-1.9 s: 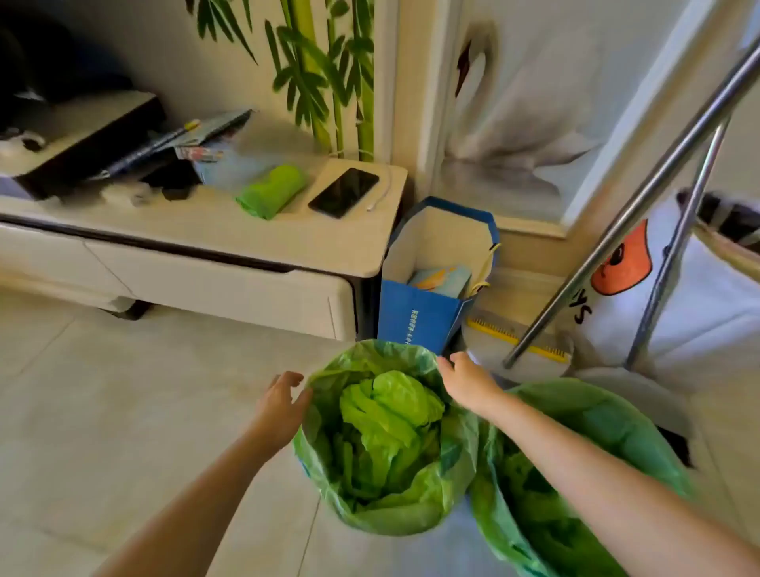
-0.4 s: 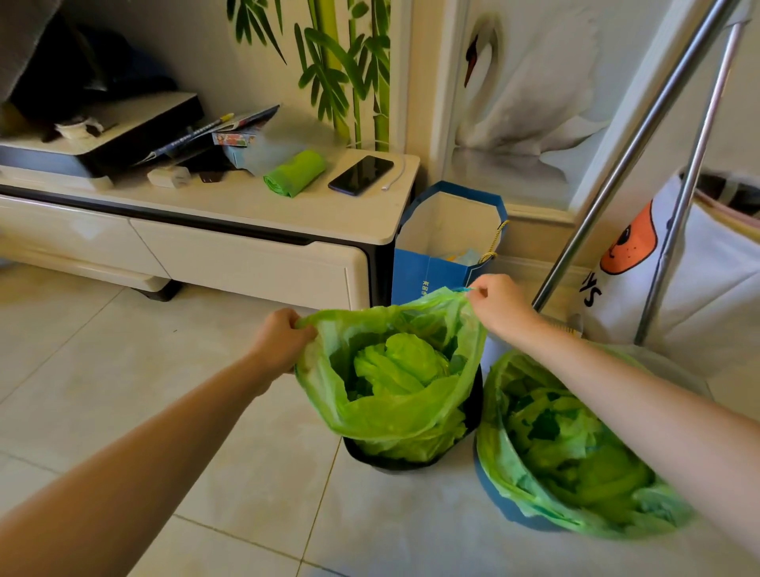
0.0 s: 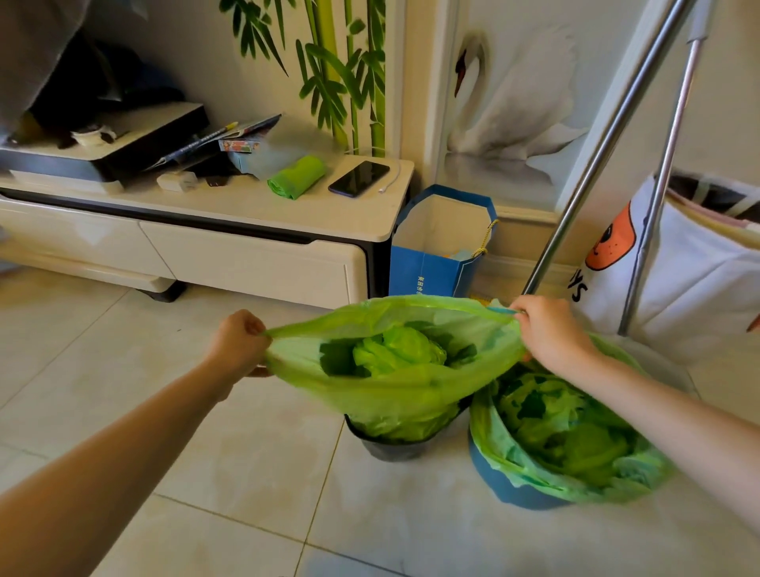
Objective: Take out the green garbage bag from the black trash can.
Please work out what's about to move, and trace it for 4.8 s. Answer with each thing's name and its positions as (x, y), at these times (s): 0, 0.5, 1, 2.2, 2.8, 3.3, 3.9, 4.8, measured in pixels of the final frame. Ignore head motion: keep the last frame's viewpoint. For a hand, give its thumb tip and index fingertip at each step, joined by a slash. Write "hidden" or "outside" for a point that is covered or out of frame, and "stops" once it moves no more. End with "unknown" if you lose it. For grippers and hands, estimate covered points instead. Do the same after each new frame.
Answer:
green lemon-print garbage bag: (397, 366) (393, 377) (397, 372) (432, 414) outside outside outside (361, 530)
left hand: (264, 341)/(264, 334) (297, 381)/(297, 386) (295, 352)/(306, 336) (216, 204)/(234, 173) outside outside (262, 416)/(274, 432) (245, 417)/(251, 418)
right hand: (524, 311)/(511, 321) (501, 307)/(516, 319) (484, 336)/(491, 320) (597, 152)/(569, 135) (736, 310)/outside unknown

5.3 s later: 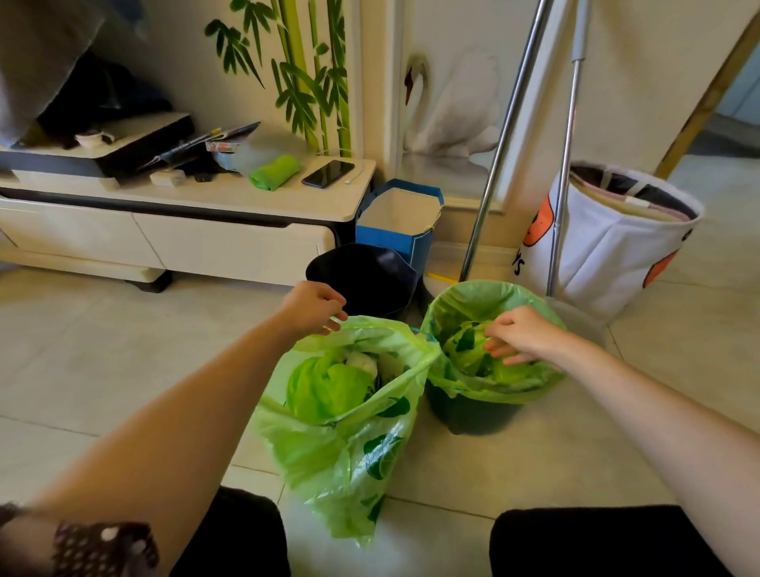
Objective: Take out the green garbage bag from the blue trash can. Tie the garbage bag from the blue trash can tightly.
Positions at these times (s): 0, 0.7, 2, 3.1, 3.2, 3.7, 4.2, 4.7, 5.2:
green lemon-print garbage bag: (344, 414) (361, 417) stops
green lemon-print garbage bag: (487, 347) (482, 339) (485, 325) (504, 305) (510, 294) (585, 248) (606, 392) (515, 435) (498, 444)
left hand: (335, 305)/(342, 306) (400, 329)/(401, 335) (421, 291)/(417, 289) (416, 264)/(429, 259) (421, 250)/(432, 243) (446, 152)/(461, 137) (469, 206)/(504, 210) (397, 362)/(409, 367) (402, 344)/(390, 332)
right hand: (486, 329)/(482, 335) (545, 355)/(554, 364) (563, 300)/(555, 311) (612, 268)/(602, 256) (617, 245)/(610, 231) (755, 138)/outside outside (641, 364)/(607, 346) (610, 398)/(592, 361)

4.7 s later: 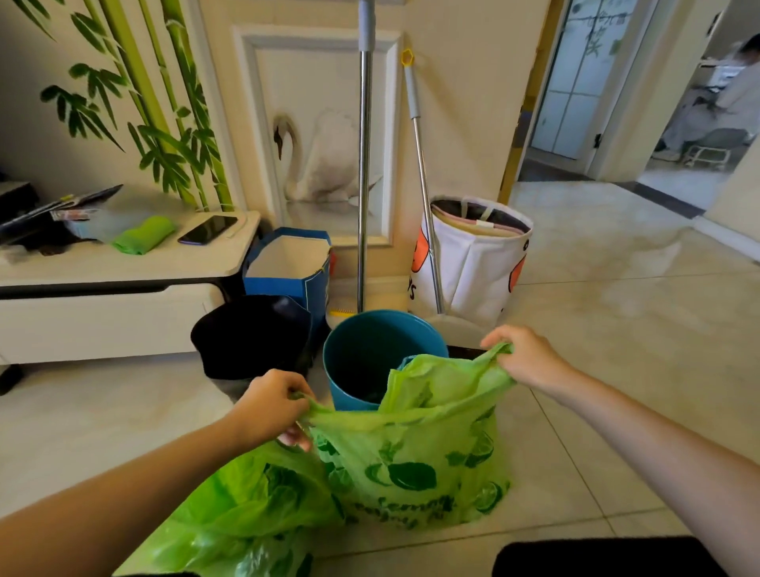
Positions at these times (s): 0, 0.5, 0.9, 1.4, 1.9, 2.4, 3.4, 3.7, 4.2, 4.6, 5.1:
green lemon-print garbage bag: (413, 446) (407, 461) (418, 467) (414, 460) (412, 463) (423, 468) (416, 456) (415, 457) (407, 455) (408, 460) (412, 466)
left hand: (299, 402)/(312, 405) (306, 384)/(295, 374) (390, 490)/(407, 438) (386, 436)/(382, 432) (373, 415)/(382, 411) (362, 475)/(370, 433) (360, 399)/(365, 401) (368, 384)/(373, 384) (366, 333)/(380, 337) (361, 297)/(376, 299) (372, 296)/(386, 294)
right hand: (506, 358)/(481, 348) (493, 393)/(478, 364) (463, 397)/(465, 395) (436, 377)/(437, 364) (425, 369)/(422, 376) (428, 368)/(418, 371) (421, 355)/(415, 357) (418, 342)/(413, 343) (423, 300)/(418, 301) (416, 279)/(413, 280) (415, 280)/(412, 295)

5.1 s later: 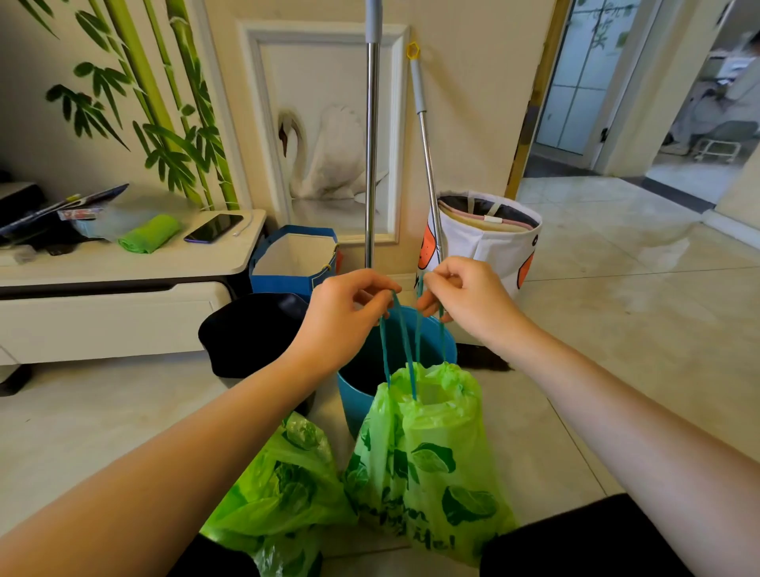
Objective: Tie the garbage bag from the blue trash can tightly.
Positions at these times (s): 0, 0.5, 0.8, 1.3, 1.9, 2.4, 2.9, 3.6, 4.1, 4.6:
green lemon-print garbage bag: (427, 464) (431, 469) (441, 463) (464, 454) (452, 460) (446, 466) (451, 459) (441, 464) (429, 463) (436, 477)
left hand: (383, 290)/(398, 288) (370, 344)/(394, 320) (453, 422)/(439, 341) (485, 387)/(470, 362) (444, 376)/(429, 393) (436, 380)/(426, 403) (425, 370)/(423, 364) (402, 362)/(411, 373) (383, 372)/(387, 384) (425, 393)/(413, 418)
right hand: (428, 274)/(425, 289) (410, 320)/(407, 317) (408, 297)/(414, 291) (410, 279)/(437, 301) (446, 274)/(448, 264) (453, 280)/(447, 260) (448, 284)/(433, 271) (445, 296)/(443, 280) (439, 290)/(430, 271) (416, 301)/(406, 273)

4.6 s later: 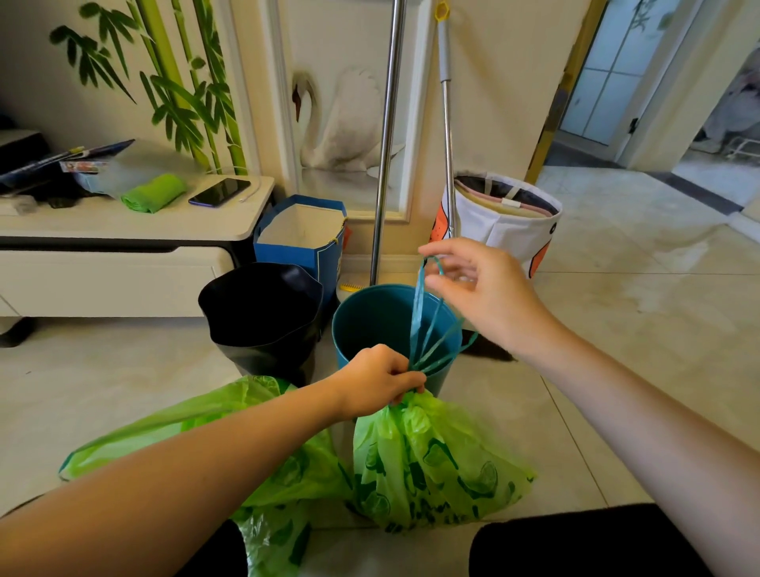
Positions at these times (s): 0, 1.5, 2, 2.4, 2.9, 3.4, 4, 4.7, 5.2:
left hand: (427, 375)/(412, 400) (397, 354)/(403, 363) (400, 383)/(401, 378) (386, 368)/(380, 360) (399, 372)/(400, 362) (403, 374)/(395, 368) (405, 373)/(395, 369) (403, 376)/(405, 375) (395, 356)/(400, 359)
right hand: (426, 276)/(418, 246) (474, 368)/(486, 376) (404, 383)/(393, 381) (397, 378)/(395, 382) (402, 376)/(395, 377) (405, 358)/(400, 352) (421, 354)/(425, 350) (460, 273)/(447, 299) (461, 271)/(461, 290)

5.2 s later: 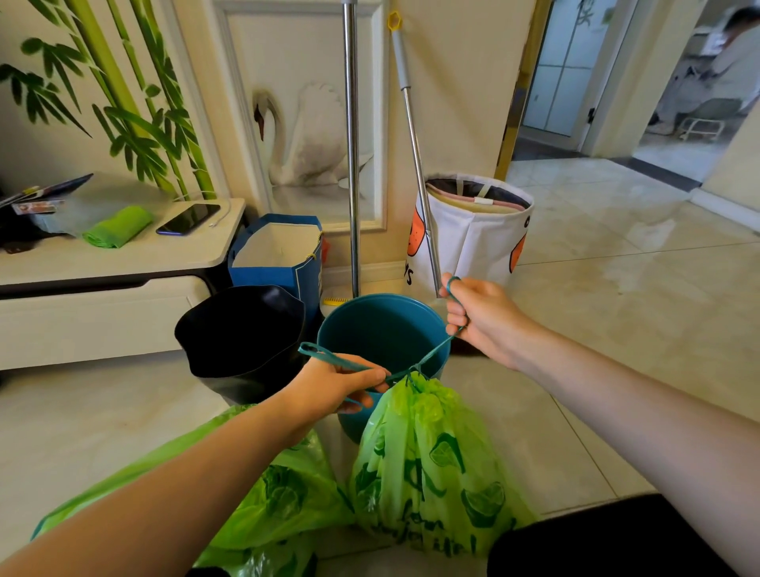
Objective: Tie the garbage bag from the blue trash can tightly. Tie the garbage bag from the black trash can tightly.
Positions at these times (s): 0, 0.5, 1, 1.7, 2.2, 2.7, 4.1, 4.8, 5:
green lemon-print garbage bag: (267, 502) (267, 502) (228, 513) (182, 527) (180, 529) (166, 513) (162, 508) (141, 519) (142, 526)
green lemon-print garbage bag: (433, 470) (433, 474) (407, 479) stops
left hand: (382, 371)/(388, 373) (383, 415)/(382, 420) (260, 426)/(266, 427) (120, 485)/(104, 469) (40, 524)/(37, 534) (27, 488)/(32, 503) (98, 351)/(100, 360) (116, 306)/(123, 309) (121, 296)/(129, 297)
right hand: (441, 276)/(442, 296) (456, 299)/(440, 302) (380, 327)/(369, 314) (284, 469)/(303, 460) (283, 451)/(284, 429) (319, 364)/(312, 373) (292, 314)/(286, 315) (277, 281)/(261, 253) (279, 275)/(259, 256)

